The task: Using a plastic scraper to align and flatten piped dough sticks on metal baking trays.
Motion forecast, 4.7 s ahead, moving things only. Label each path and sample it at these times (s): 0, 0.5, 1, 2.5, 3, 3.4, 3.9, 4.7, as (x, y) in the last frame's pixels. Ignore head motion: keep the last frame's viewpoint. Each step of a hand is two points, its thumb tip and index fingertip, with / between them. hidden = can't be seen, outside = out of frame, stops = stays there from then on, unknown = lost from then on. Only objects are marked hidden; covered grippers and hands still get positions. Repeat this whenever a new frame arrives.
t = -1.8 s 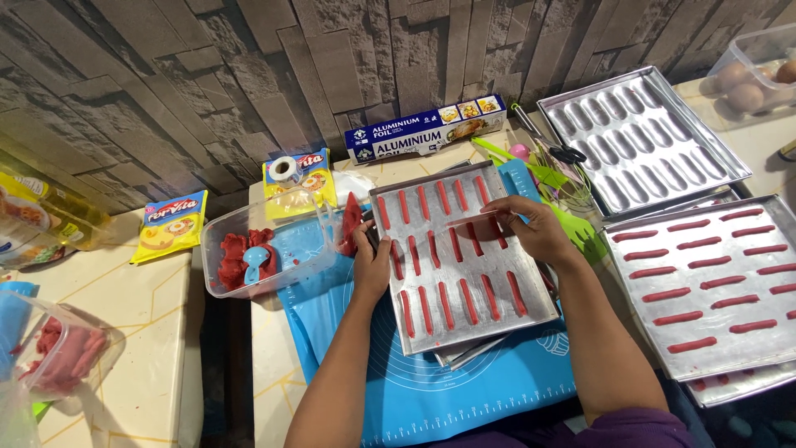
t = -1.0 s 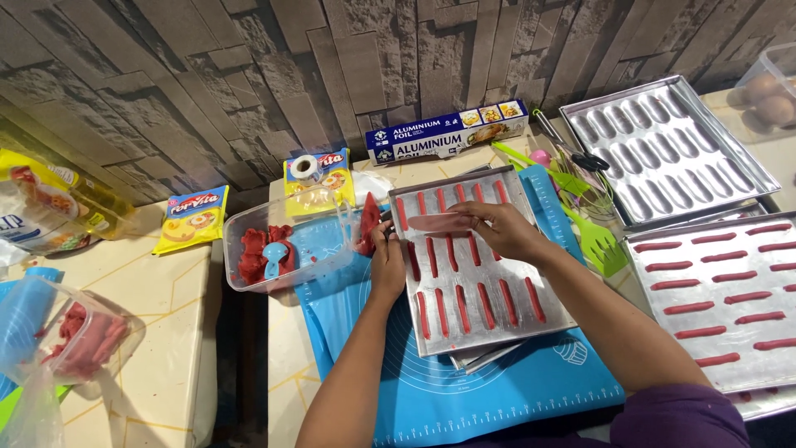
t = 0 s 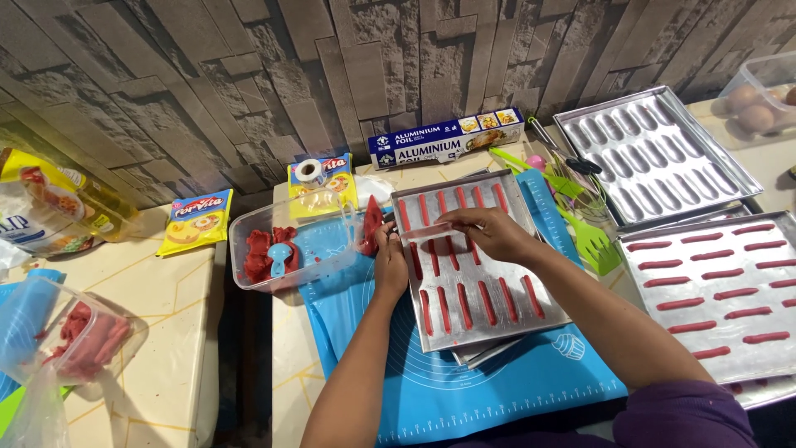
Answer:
pink plastic dough scraper: (428, 230) (443, 267) (435, 267) (446, 226) (457, 228) (439, 266) (443, 260) (445, 255)
right hand: (459, 223)/(439, 220) (470, 259)/(452, 252) (463, 259)/(447, 254) (465, 257)/(464, 214) (480, 227)/(479, 232) (465, 266)/(459, 263) (470, 264)/(465, 260) (469, 260)/(464, 257)

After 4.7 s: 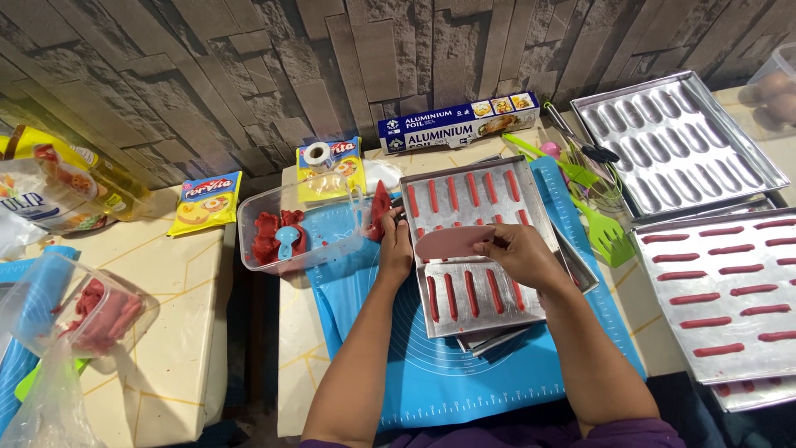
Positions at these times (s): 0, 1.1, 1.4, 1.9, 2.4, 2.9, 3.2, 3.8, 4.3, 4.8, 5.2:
pink plastic dough scraper: (453, 243) (482, 209) (457, 226) (459, 219) (467, 246) (459, 259) (453, 265) (451, 272) (476, 264) (506, 265) (507, 258)
left hand: (406, 224)/(408, 210) (439, 232)/(439, 212) (438, 237)/(439, 233) (440, 247)/(454, 244) (451, 247)/(443, 224) (453, 258)/(449, 251) (402, 222)/(404, 211) (407, 230)/(399, 210) stops
right hand: (477, 248)/(472, 244) (470, 239)/(481, 227) (472, 233)/(480, 214) (484, 239)/(481, 241) (495, 252)/(493, 260) (486, 262)/(470, 256) (483, 266)/(463, 260) (483, 272)/(459, 266) (507, 263)/(485, 258) (537, 267)/(519, 267) (537, 260)/(522, 257)

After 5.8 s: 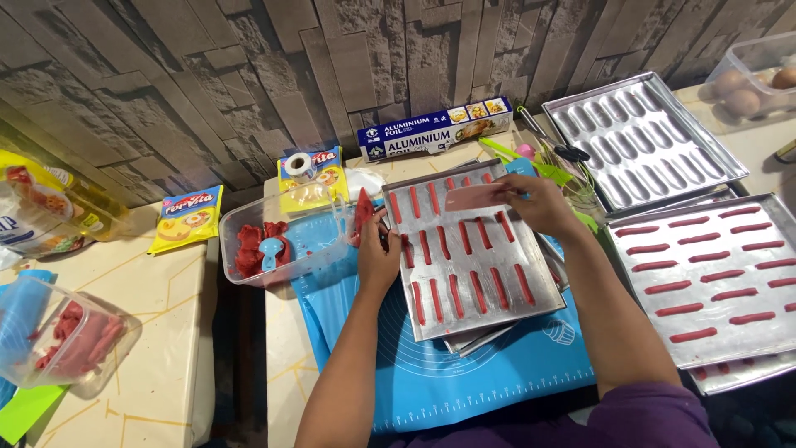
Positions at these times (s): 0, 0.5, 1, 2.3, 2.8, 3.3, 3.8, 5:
pink plastic dough scraper: (476, 197) (471, 193) (467, 192) (420, 208) (418, 203) (452, 161) (456, 171) (428, 176)
right hand: (500, 200)/(488, 188) (495, 189)/(483, 181) (490, 187)/(480, 182) (440, 205)/(435, 203) (438, 201)/(430, 196) (475, 159)/(465, 153) (484, 166)/(470, 163) (451, 173)/(441, 171)

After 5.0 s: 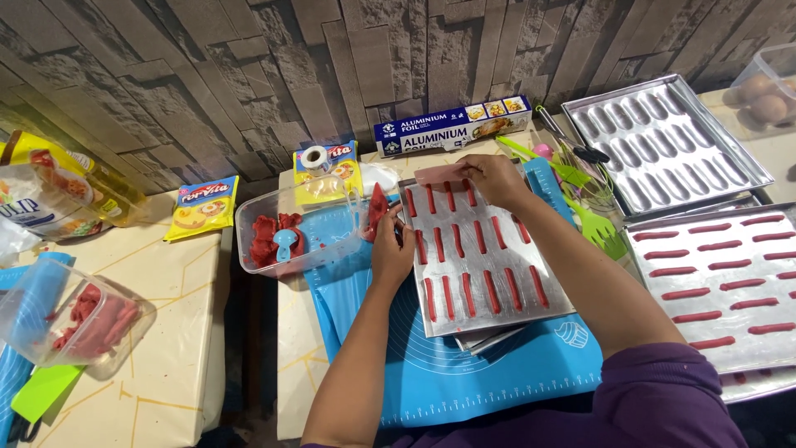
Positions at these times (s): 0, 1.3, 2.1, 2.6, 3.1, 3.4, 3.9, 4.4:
pink plastic dough scraper: (443, 174) (453, 243) (463, 310) (457, 312) (460, 307) (456, 310) (509, 311) (537, 296)
right hand: (467, 172)/(457, 169) (486, 240)/(475, 237) (494, 304)/(479, 295) (486, 308)/(473, 301) (490, 307)/(479, 300) (484, 307)/(475, 301) (539, 306)/(527, 295) (570, 294)/(560, 283)

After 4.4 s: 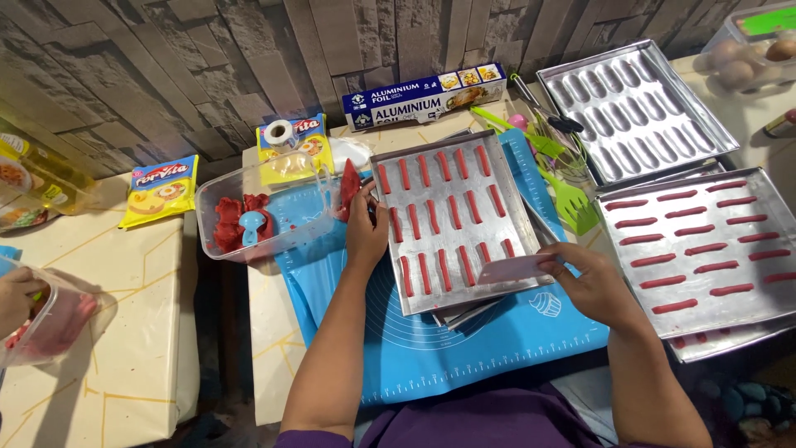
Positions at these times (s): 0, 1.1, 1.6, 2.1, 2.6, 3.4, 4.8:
pink plastic dough scraper: (512, 269) (488, 271) (491, 263) (573, 143) (539, 157) (543, 158) (695, 252)
right hand: (544, 265)/(535, 255) (522, 266)/(503, 252) (519, 260)/(508, 247) (580, 153)/(574, 157) (550, 164)/(543, 162) (554, 164)/(546, 159) (739, 247)/(731, 255)

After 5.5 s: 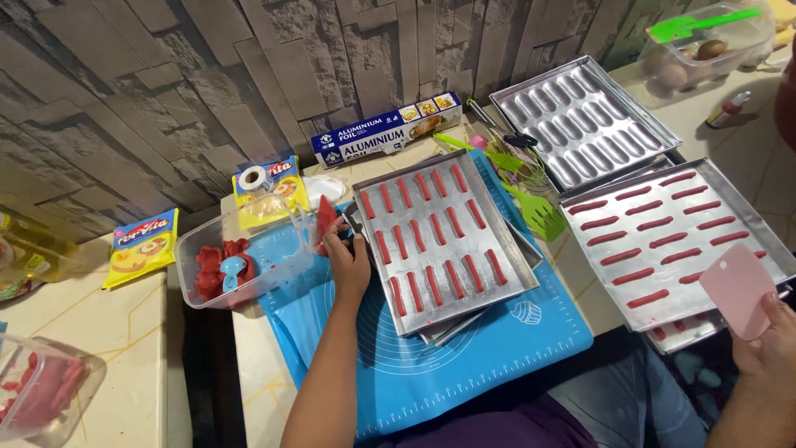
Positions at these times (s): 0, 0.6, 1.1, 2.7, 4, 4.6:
pink plastic dough scraper: (741, 290) (739, 271) (750, 269) (487, 188) (535, 156) (529, 154)
metal baking tray with red dough sticks: (673, 241) (668, 240) (663, 220) (443, 236) (450, 236) (450, 236)
right hand: (769, 288)/(758, 287) (766, 268)/(754, 249) outside/(757, 199) (494, 159)/(487, 168) (553, 156)/(538, 152) (547, 155)/(534, 152)

